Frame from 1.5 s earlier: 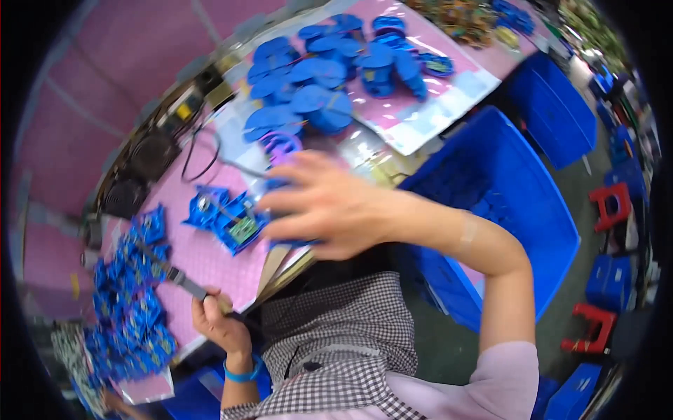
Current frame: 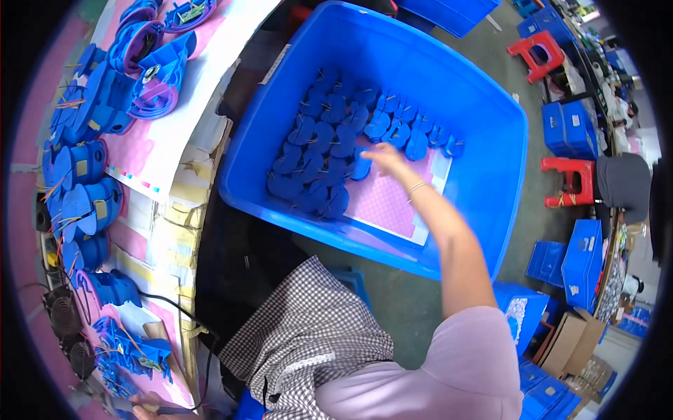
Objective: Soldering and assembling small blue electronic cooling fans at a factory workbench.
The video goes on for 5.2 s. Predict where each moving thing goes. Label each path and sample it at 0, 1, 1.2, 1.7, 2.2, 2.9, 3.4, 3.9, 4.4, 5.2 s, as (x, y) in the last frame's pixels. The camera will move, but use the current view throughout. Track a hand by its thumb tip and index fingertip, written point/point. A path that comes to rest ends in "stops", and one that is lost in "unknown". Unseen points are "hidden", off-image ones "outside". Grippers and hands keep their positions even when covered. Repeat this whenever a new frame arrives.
soldering iron: (142, 406) (143, 384) (140, 382) (149, 391) (132, 407) (117, 345) (87, 361) (103, 318) (145, 366) (157, 380)
blue shell half with circuit board: (131, 346) (131, 346) (131, 346) (131, 346) (131, 346) (131, 346) (131, 346) (103, 332) (112, 335) (112, 335)
blue shell half with circuit board: (153, 357) (153, 357) (153, 357) (153, 357) (153, 357) (153, 357) (157, 394) (178, 392) (178, 393) (172, 418)
blue shell half with speaker: (110, 336) (110, 336) (110, 336) (110, 336) (110, 336) (110, 336) (110, 336) (110, 336) (140, 379) (141, 387)
round blue toy housing: (361, 163) (387, 124) outside outside stops
left hand: (142, 404)/(128, 397) (150, 388)/(153, 379) (149, 388)/(154, 380) (158, 395)/(163, 387) outside/(166, 410) (141, 386)/(138, 384) (158, 395)/(160, 396) (191, 398)/(196, 403) (192, 400)/(196, 406) (156, 408)/(145, 401)
right hand: (360, 154)/(374, 146) (387, 121)/(394, 106) outside outside (213, 396)/(183, 367) (115, 348)/(95, 330) (117, 370)/(98, 361) (122, 328)/(115, 332) (163, 373)/(158, 379) (160, 383)/(149, 377)

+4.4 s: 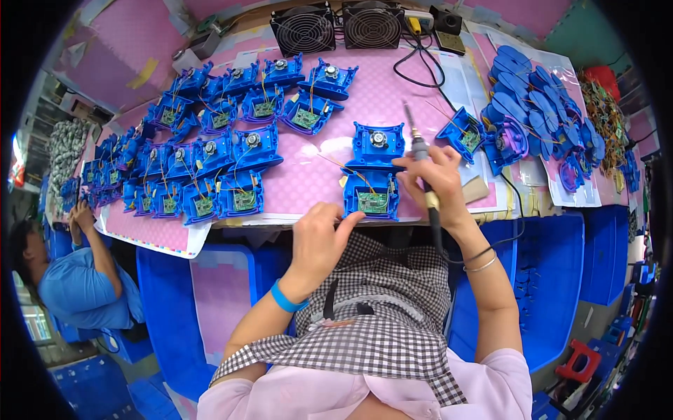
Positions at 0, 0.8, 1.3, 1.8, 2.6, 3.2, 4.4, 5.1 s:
soldering iron: (423, 163) (447, 188) (435, 186) (433, 184) (447, 181) (451, 180) (452, 182) (463, 185)
left hand: (352, 213)/(334, 217) (327, 159)/(342, 144) (354, 153)/(357, 144) (359, 149)/(364, 140) (377, 154)/(381, 143) (351, 138)/(347, 133) (374, 166)/(375, 162) (375, 166)/(376, 161)
right hand: (405, 180)/(408, 177) (443, 190)/(438, 175) (429, 183)/(426, 170) (424, 183)/(423, 170) (440, 177)/(435, 166) (442, 179)/(440, 171) (446, 180)/(442, 169) (456, 183)/(453, 172)

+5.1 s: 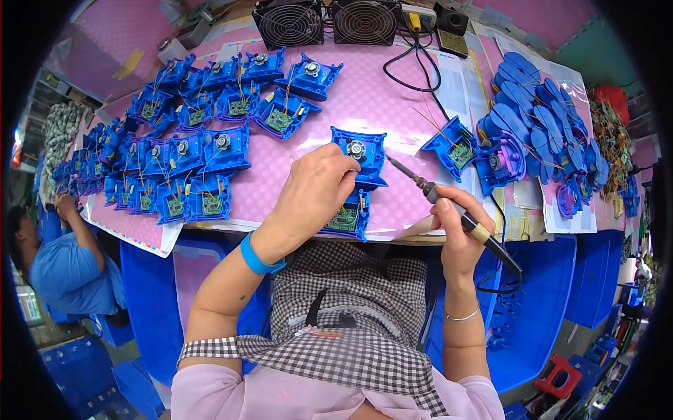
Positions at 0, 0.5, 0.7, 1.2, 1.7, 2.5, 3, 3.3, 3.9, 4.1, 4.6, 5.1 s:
soldering iron: (447, 204) (461, 205) (462, 203) (446, 201) (428, 203) (424, 197) (492, 206) (542, 214) (531, 199) (547, 212) (427, 178) (511, 203)
blue shell half with circuit board: (454, 148) (454, 148) (454, 148) (454, 148) (454, 148) (454, 148) (454, 148) (454, 148) (454, 148) (454, 148) (425, 152) (356, 179)
blue shell half with circuit board: (347, 215) (347, 215) (347, 215) (347, 215) (347, 215) (347, 215) (347, 215) (351, 216) (110, 201) (115, 175) hidden hidden
blue shell half with speaker: (359, 154) (359, 154) (359, 154) (359, 154) (359, 154) (359, 154) (359, 154) (359, 152) (126, 153) (135, 142) hidden hidden
left hand: (351, 174)/(353, 168) (352, 175)/(354, 170) (350, 172)/(353, 170) (309, 165)/(300, 163) (341, 159)/(339, 153) (343, 165)/(343, 158) (345, 164)/(344, 158) (373, 193)/(356, 187) (130, 168)/(126, 160) (130, 157)/(126, 152) (379, 191)/(373, 186) (321, 192)/(311, 190)
right hand: (438, 201)/(437, 188) (457, 203)/(456, 188) (457, 203)/(457, 186) (440, 202)/(439, 186) (420, 202)/(418, 188) (416, 194)/(415, 180) (494, 213)/(494, 190) (546, 230)/(544, 204) (542, 221)/(537, 198) (545, 229)/(541, 203) (412, 189)/(414, 179) (507, 173)/(517, 181)

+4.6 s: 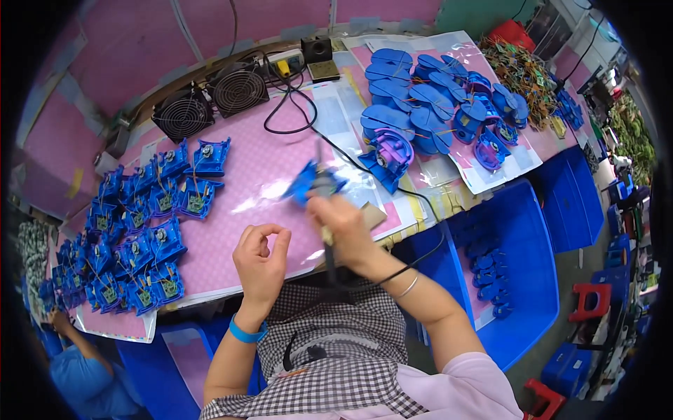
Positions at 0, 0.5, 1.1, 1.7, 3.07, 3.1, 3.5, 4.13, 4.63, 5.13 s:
soldering iron: (325, 205) (412, 189) (307, 185) (354, 211) (345, 210) (345, 211) (338, 212) stops
blue shell half with circuit board: (313, 184) (267, 230) (259, 262) (264, 253) stops
blue and purple shell half with speaker: (388, 156) (384, 154) (275, 174) (269, 199) stops
left hand: (287, 233)/(280, 231) (243, 251)/(236, 253) (255, 278)/(244, 288) (235, 224)/(242, 218) (261, 216)/(260, 207) (262, 215)/(261, 205) (269, 206)/(271, 197) (230, 203)/(227, 199) (256, 213)/(253, 209) (272, 213)/(271, 206)
right hand: (315, 220)/(313, 211) (397, 164)/(408, 167) (295, 202)/(298, 194) (350, 210)/(340, 202) (336, 213)/(332, 203) (337, 211)/(333, 202) (332, 213)/(327, 203) stops

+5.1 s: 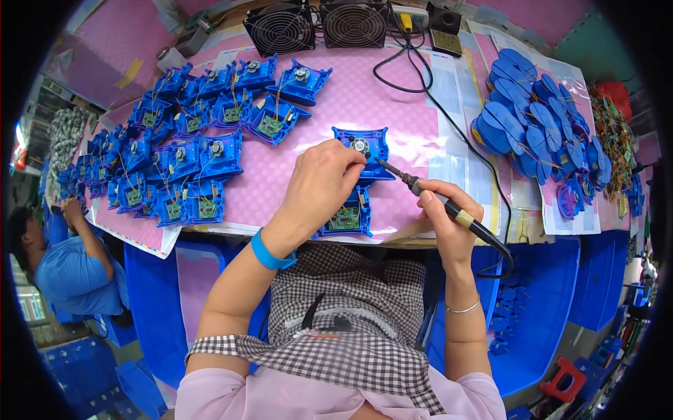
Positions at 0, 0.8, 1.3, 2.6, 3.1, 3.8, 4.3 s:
soldering iron: (431, 195) (436, 196) (439, 197) (423, 192) (475, 202) (529, 189) (553, 204)
blue shell half with circuit board: (346, 213) (346, 213) (346, 213) (346, 213) (346, 213) (289, 183) (140, 181)
blue and purple shell half with speaker: (362, 150) (362, 150) (362, 150) (362, 150) (362, 150) (363, 147) (172, 139)
left hand: (357, 166)/(359, 159) (359, 165)/(359, 158) (358, 165)/(359, 161) (355, 160)/(347, 154) (356, 159)/(350, 155) (339, 176)/(335, 172) (155, 160)/(149, 152)
right hand: (425, 194)/(422, 182) (428, 194)/(427, 183) (431, 195)/(431, 183) (416, 191)/(413, 179) (470, 202)/(469, 186) (537, 207)/(535, 180) (544, 208)/(543, 188)

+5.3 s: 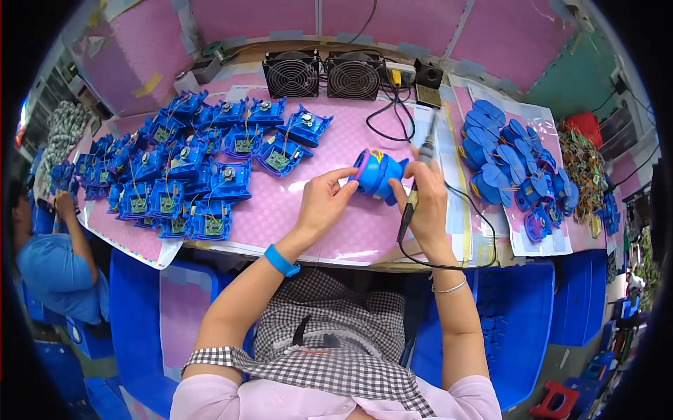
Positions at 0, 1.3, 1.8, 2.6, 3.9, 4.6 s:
soldering iron: (420, 173) (412, 171) (384, 203) (404, 227) (415, 214) (416, 215)
blue shell half with circuit board: (375, 182) (353, 224) (338, 235) stops
blue shell half with speaker: (383, 167) (373, 170) (354, 187) stops
left hand: (354, 184)/(354, 175) (340, 235)/(325, 238) (319, 229)/(305, 233) (337, 197)/(339, 192) (352, 192)/(358, 183) (345, 188)/(337, 180)
right hand: (392, 182)/(411, 178) (400, 180)/(405, 178) (372, 214)/(379, 212) (398, 225)/(396, 212) (406, 211)/(404, 202) (407, 211)/(406, 201)

